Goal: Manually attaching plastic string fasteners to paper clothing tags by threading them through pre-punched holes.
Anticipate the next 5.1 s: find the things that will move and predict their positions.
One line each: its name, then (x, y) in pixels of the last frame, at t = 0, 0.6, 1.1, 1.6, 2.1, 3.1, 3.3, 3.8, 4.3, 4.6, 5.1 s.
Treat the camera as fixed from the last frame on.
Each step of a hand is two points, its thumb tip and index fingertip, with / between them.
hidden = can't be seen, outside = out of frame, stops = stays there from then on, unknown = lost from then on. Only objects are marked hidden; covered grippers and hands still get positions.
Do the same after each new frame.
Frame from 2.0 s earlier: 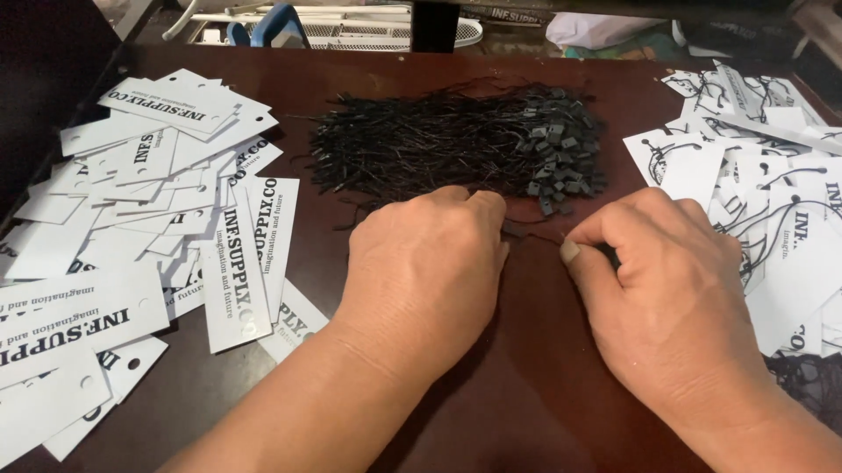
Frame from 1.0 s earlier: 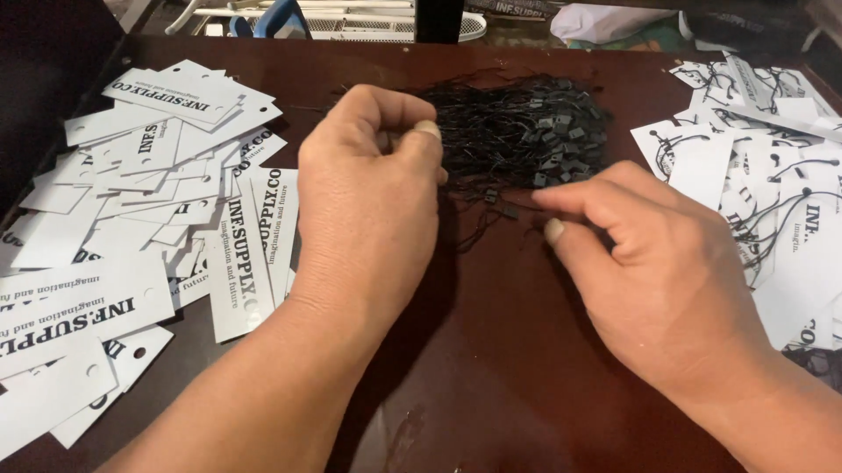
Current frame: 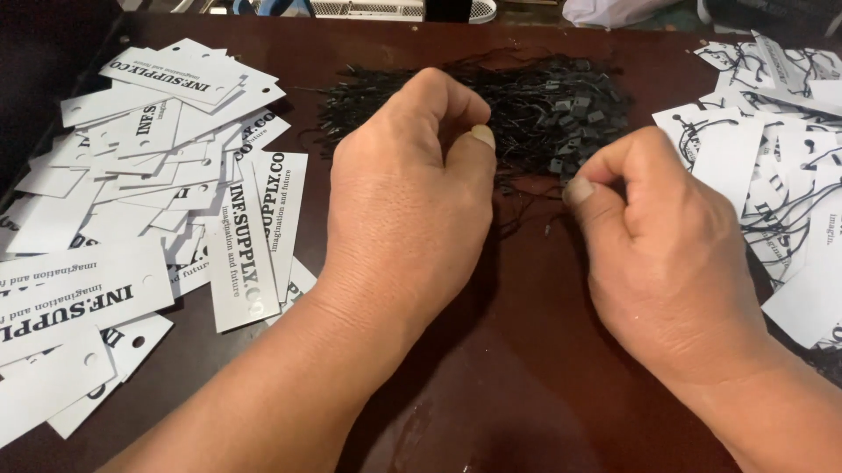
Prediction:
black plastic string fastener: (539, 193) (555, 191) (563, 197) (608, 175) (633, 181) (567, 225) (567, 218) (570, 219) (555, 226) (557, 228) (545, 224)
left hand: (471, 136)/(484, 139) (545, 199)/(536, 199) (495, 161)/(510, 167) (464, 130)/(449, 144) (413, 97)/(430, 116) (558, 202)/(550, 166) (541, 209)/(551, 203) (521, 180)/(536, 181) (565, 193)/(540, 159) (575, 202)/(549, 163) (535, 196)/(539, 185)
right hand: (588, 184)/(595, 194) (578, 189)/(567, 176) (638, 166)/(636, 156) (679, 147)/(678, 140) (695, 151)/(691, 144) (557, 225)/(564, 213) (595, 190)/(602, 205) (622, 190)/(620, 187) (549, 226)/(554, 213) (545, 234)/(558, 222) (556, 223)/(555, 228)

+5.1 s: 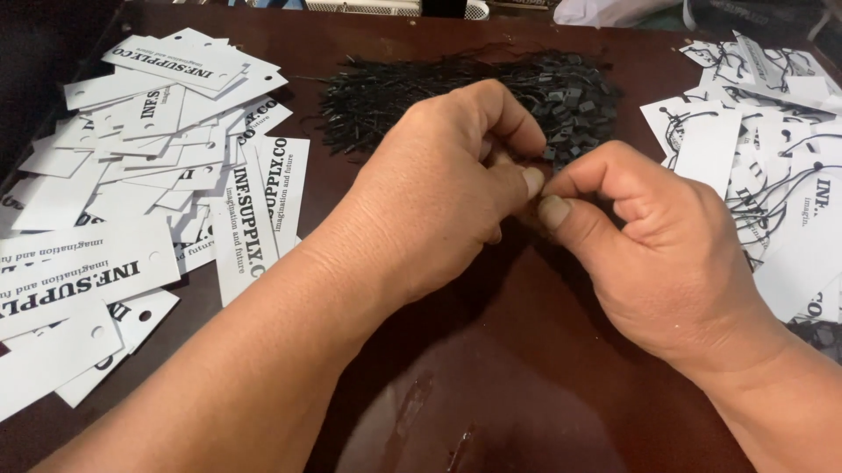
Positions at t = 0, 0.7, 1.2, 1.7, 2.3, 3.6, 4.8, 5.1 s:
white INF.SUPPLY.CO paper tag: (171, 63) (171, 63) (171, 63) (212, 73) (221, 121) (479, 219) (545, 158) (552, 247)
black plastic string fastener: (541, 205) (555, 228) (554, 225) (552, 225) (552, 223) (564, 213) (599, 223) (597, 202)
left hand: (531, 176)/(535, 166) (292, 90)/(236, 60) (247, 129)/(246, 142) (234, 90)/(195, 61) (243, 141)/(227, 147) (398, 243)/(423, 161) (484, 118)/(484, 143) (533, 176)/(507, 178)
right hand: (551, 206)/(550, 210) (564, 195)/(565, 209) (564, 195)/(565, 209) (562, 194)/(562, 208) (566, 196)/(564, 209) (588, 172)/(585, 182) (610, 202)/(601, 221) (609, 175)/(611, 184)

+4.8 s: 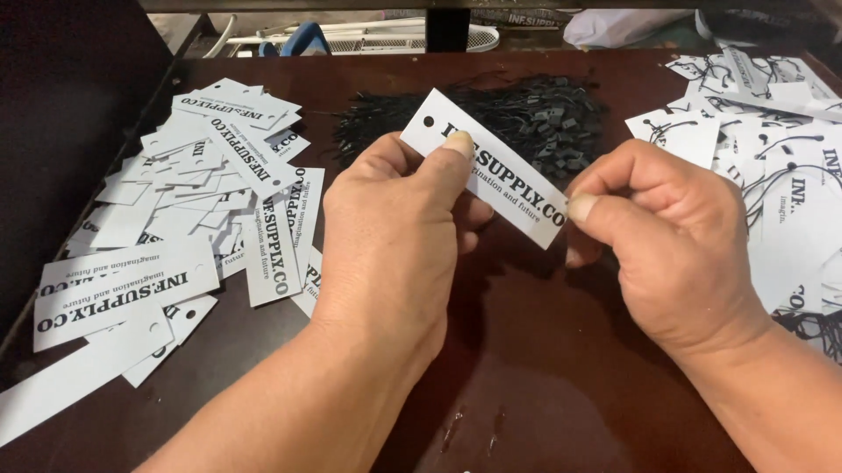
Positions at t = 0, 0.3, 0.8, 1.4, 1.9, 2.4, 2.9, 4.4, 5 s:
white INF.SUPPLY.CO paper tag: (489, 168) (511, 241) (540, 191) (552, 255) (640, 241) (567, 259) (571, 209) (660, 173) (740, 169)
black plastic string fastener: (570, 223) (569, 206) (552, 183) (536, 197) (525, 197) (513, 197) (527, 168) (668, 132) (726, 158)
left hand: (457, 139)/(457, 160) (504, 185)/(485, 188) (530, 195)/(548, 205) (524, 199)/(542, 197) (522, 196)/(516, 220) (500, 179)/(489, 205) (449, 130)/(443, 156) (533, 240)/(530, 239) (610, 318)/(625, 290)
right hand: (579, 205)/(570, 221) (578, 182)/(579, 189) (560, 183)/(566, 190) (539, 195)/(545, 206) (590, 208)/(562, 231) (561, 216)/(554, 227) (587, 168)/(591, 185) (671, 201)/(666, 169) (729, 205)/(740, 166)

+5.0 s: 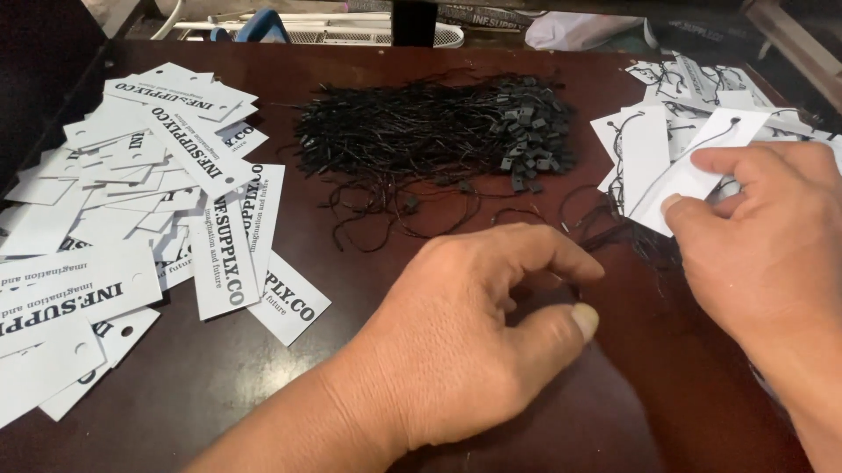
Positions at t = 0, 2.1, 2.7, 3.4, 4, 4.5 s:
white INF.SUPPLY.CO paper tag: (697, 168) (636, 152) stops
black plastic string fastener: (684, 158) (628, 133) stops
left hand: (585, 319)/(598, 289) (399, 175)/(421, 173) (411, 174)/(431, 182) (408, 175)/(432, 177) (406, 177)/(431, 178) (419, 185)/(439, 185)

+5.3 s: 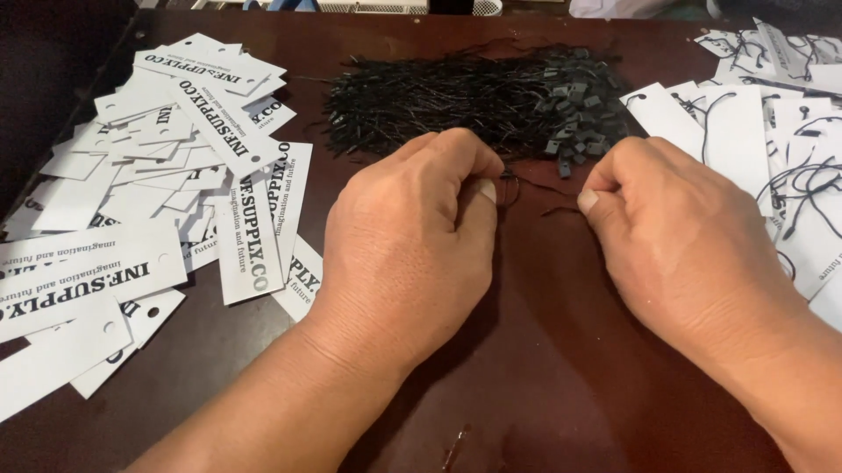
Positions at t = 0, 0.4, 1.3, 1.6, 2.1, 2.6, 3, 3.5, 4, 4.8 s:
black plastic string fastener: (550, 191) (589, 187) (660, 149) (672, 143) (529, 201) (524, 221) (533, 218) (534, 221) (529, 245) (515, 227)
left hand: (475, 189)/(490, 187) (520, 210)/(543, 144) (407, 131)/(406, 143) (377, 117)/(382, 131) (432, 119)/(429, 145) (395, 82)/(404, 103) (392, 73)/(406, 96) (483, 169)/(507, 150) (552, 188)/(551, 107) (508, 208)/(519, 178)
right hand: (599, 193)/(605, 211) (638, 187)/(644, 182) (706, 151)/(697, 132) (724, 149)/(715, 131) (600, 207)/(582, 204) (673, 199)/(648, 191) (665, 212)/(641, 194) (629, 175)/(619, 126) (526, 240)/(528, 232) (526, 228)/(529, 210)

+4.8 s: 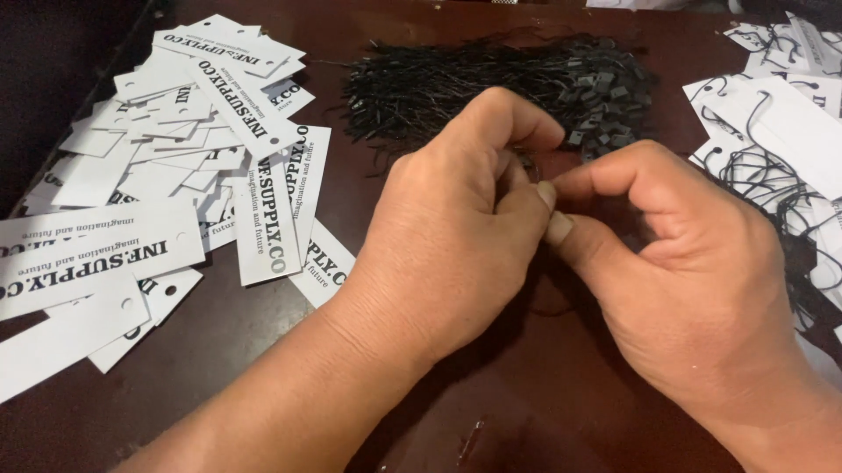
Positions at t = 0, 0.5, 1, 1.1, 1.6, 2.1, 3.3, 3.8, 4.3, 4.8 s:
white INF.SUPPLY.CO paper tag: (241, 104) (241, 104) (241, 104) (241, 104) (241, 104) hidden outside (374, 67) (516, 196) (560, 187)
black plastic string fastener: (549, 213) (551, 217) (553, 220) (552, 221) (551, 214) (605, 206) (609, 217) (604, 224) (611, 179) (598, 180)
left hand: (535, 196)/(548, 164) (528, 201)/(572, 138) (533, 193)/(568, 161) (538, 194)/(576, 156) (536, 192)/(576, 165) (344, 86)/(316, 18) outside (321, 71)/(278, 34) (435, 152)/(449, 103) (541, 150)/(499, 134)
right hand: (551, 218)/(554, 199) (551, 228)/(542, 214) (548, 235)/(547, 221) (545, 235)/(546, 229) (543, 225)/(552, 232) (610, 172)/(615, 169) (615, 166)/(615, 170) (608, 168)/(608, 172) (610, 179)/(617, 187) (594, 183)/(605, 197)

